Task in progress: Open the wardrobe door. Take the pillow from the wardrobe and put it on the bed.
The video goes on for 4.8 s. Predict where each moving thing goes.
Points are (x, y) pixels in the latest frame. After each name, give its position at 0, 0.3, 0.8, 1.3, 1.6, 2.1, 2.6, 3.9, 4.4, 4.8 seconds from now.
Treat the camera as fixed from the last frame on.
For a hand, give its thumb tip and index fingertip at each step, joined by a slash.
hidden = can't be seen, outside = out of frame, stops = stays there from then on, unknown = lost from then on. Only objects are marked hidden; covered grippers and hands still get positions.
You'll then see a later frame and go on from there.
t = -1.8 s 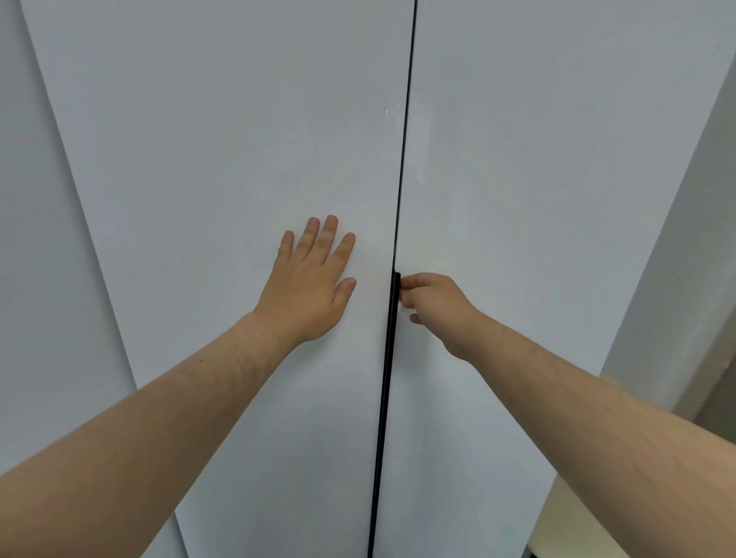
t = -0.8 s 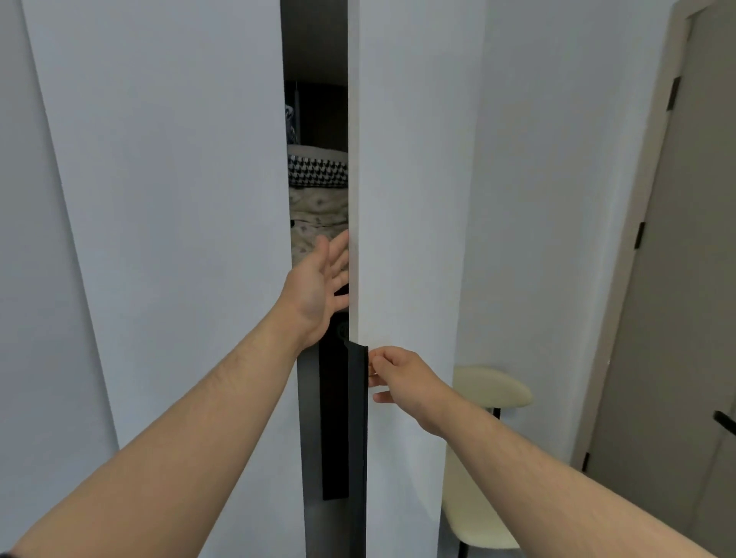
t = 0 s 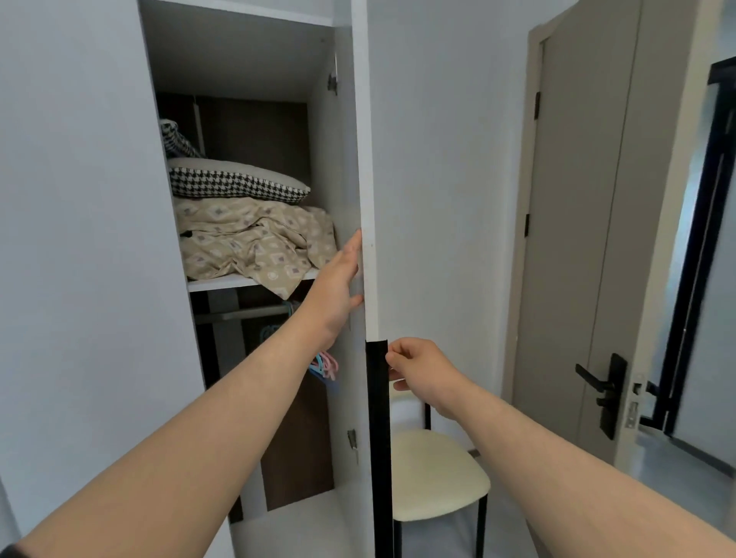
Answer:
white wardrobe door with black handle: (361, 311) (376, 305) (392, 239) stops
plain white wardrobe door: (86, 299) (86, 299) (86, 299) (86, 299) (86, 299) (70, 243) (38, 244) outside outside outside
left hand: (353, 239)/(368, 227) (412, 235)/(415, 224) (348, 262)/(332, 237) (166, 273)/(134, 239) (186, 253)/(153, 220) (182, 263)/(152, 224) (132, 275)/(90, 228) outside outside outside
right hand: (390, 355)/(386, 366) (436, 350)/(427, 359) (419, 298)/(415, 275) (245, 304)/(239, 284) (221, 293)/(215, 265) (218, 303)/(217, 275) (207, 271)/(206, 264) outside outside (22, 199)/(17, 187)

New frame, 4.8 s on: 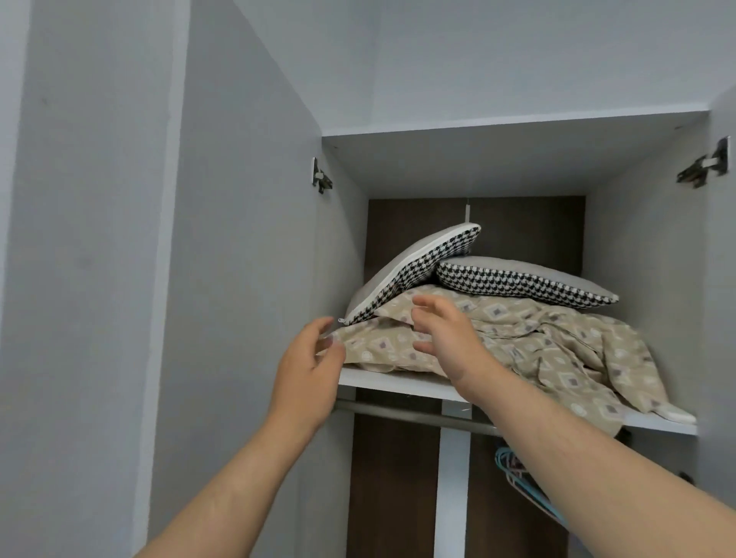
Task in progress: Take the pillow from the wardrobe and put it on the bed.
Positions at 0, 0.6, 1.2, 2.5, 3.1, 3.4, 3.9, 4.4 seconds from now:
grey and houndstooth pillow: (408, 269) (408, 269) (407, 274) (427, 272) (523, 338) (558, 370) (670, 447) hidden
left hand: (338, 341)/(342, 316) (388, 308)/(391, 307) (376, 269)/(370, 281) (382, 269)/(367, 277) (451, 327)/(433, 327) (465, 358)/(444, 359) (515, 403)/(492, 399) unknown
right hand: (414, 309)/(409, 296) (533, 321)/(528, 303) (431, 211)/(451, 207) (459, 260)/(483, 260) (609, 358)/(653, 362) (661, 410)/(720, 413) outside unknown

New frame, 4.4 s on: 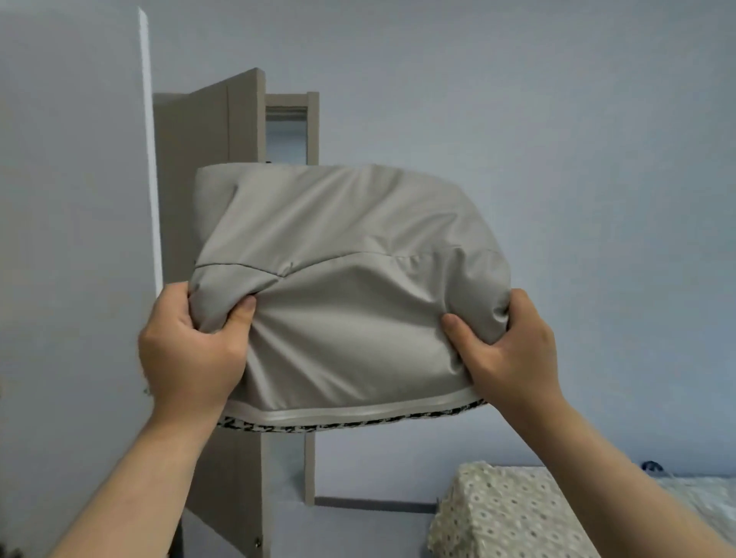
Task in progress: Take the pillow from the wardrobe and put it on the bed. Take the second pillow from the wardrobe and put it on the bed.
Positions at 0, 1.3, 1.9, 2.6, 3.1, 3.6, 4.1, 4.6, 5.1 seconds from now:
grey and houndstooth pillow: (350, 297) outside outside outside outside hidden hidden hidden hidden
left hand: (248, 298)/(214, 307) (729, 512)/(716, 503) outside outside outside outside (223, 448)/(136, 458) outside outside
right hand: (444, 321)/(491, 328) outside outside outside outside unknown

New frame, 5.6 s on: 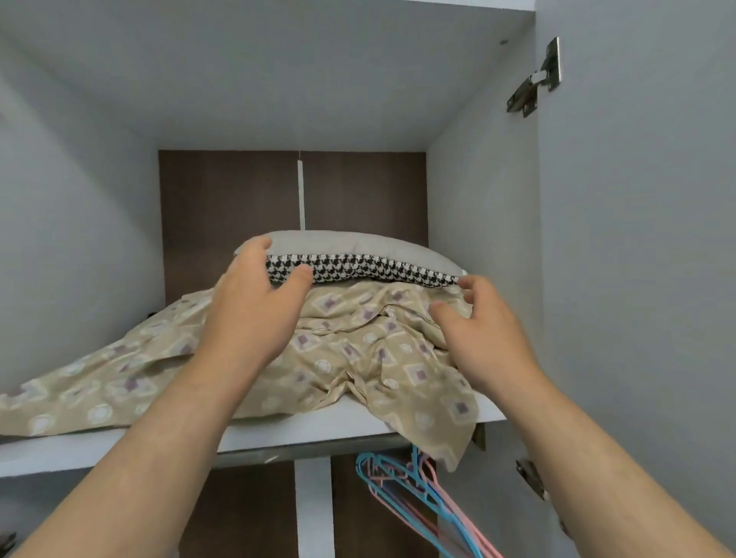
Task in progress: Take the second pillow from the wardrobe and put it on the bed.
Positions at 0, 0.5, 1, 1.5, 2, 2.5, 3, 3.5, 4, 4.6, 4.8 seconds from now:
grey and houndstooth pillow: (354, 258) (354, 258) (336, 269) (339, 261) (319, 254) (327, 323) outside hidden hidden hidden hidden
left hand: (300, 263)/(268, 230) (312, 204)/(284, 202) (308, 240)/(267, 250) (300, 239)/(273, 248) (255, 239)/(229, 254) (230, 319)/(212, 329) outside unknown
right hand: (437, 298)/(457, 273) (412, 219)/(430, 219) (380, 251)/(406, 263) (387, 250)/(410, 257) (381, 247)/(414, 255) (406, 321)/(463, 324) outside unknown

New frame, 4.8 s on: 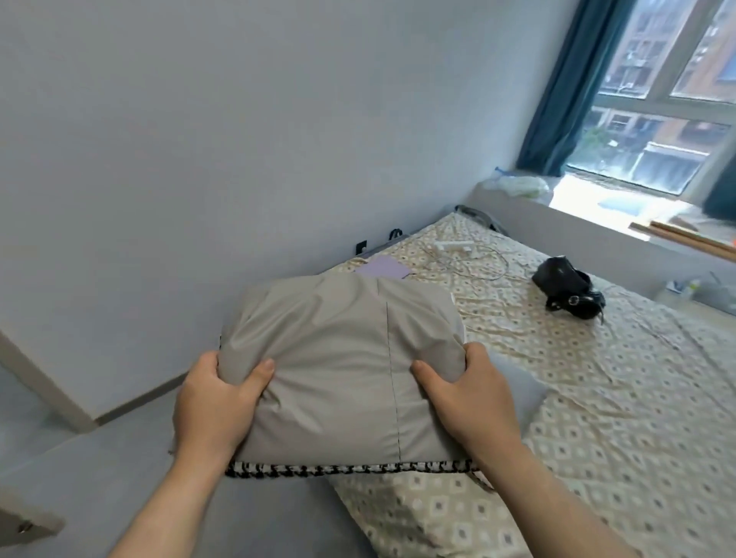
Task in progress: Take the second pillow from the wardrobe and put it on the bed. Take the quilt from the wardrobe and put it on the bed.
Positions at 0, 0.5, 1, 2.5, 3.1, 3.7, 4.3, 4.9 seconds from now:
grey and houndstooth pillow: (343, 375) (432, 311) (486, 328) (583, 316) hidden hidden hidden hidden
left hand: (270, 360)/(239, 370) (387, 286)/(365, 290) (453, 309)/(438, 308) (653, 287)/(656, 285) outside unknown
right hand: (416, 360)/(449, 366) (485, 313)/(506, 327) (520, 344)/(538, 360) outside outside unknown

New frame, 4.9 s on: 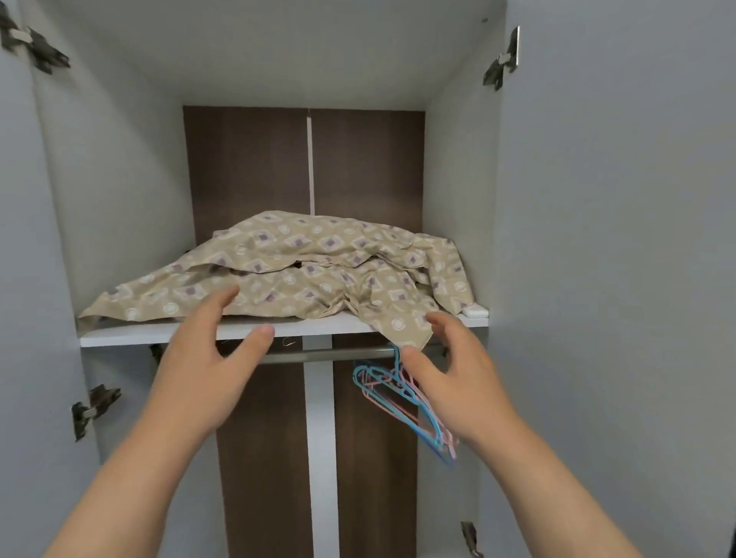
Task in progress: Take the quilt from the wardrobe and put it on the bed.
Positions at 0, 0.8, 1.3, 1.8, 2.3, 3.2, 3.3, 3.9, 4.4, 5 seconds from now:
beige diamond-patterned quilt: (311, 242) (311, 242) (344, 244) (343, 237) (310, 228) (262, 422) (252, 468) hidden hidden hidden
left hand: (266, 325)/(243, 279) (308, 205)/(274, 206) (315, 227)/(278, 233) (298, 214)/(279, 223) (251, 194)/(230, 208) (191, 357)/(174, 372) (181, 386)/(165, 401) outside unknown
right hand: (404, 348)/(421, 308) (407, 216)/(434, 228) (388, 242)/(409, 260) (396, 225)/(413, 231) (385, 208)/(409, 214) (400, 404)/(454, 425) (414, 461)/(479, 489) unknown

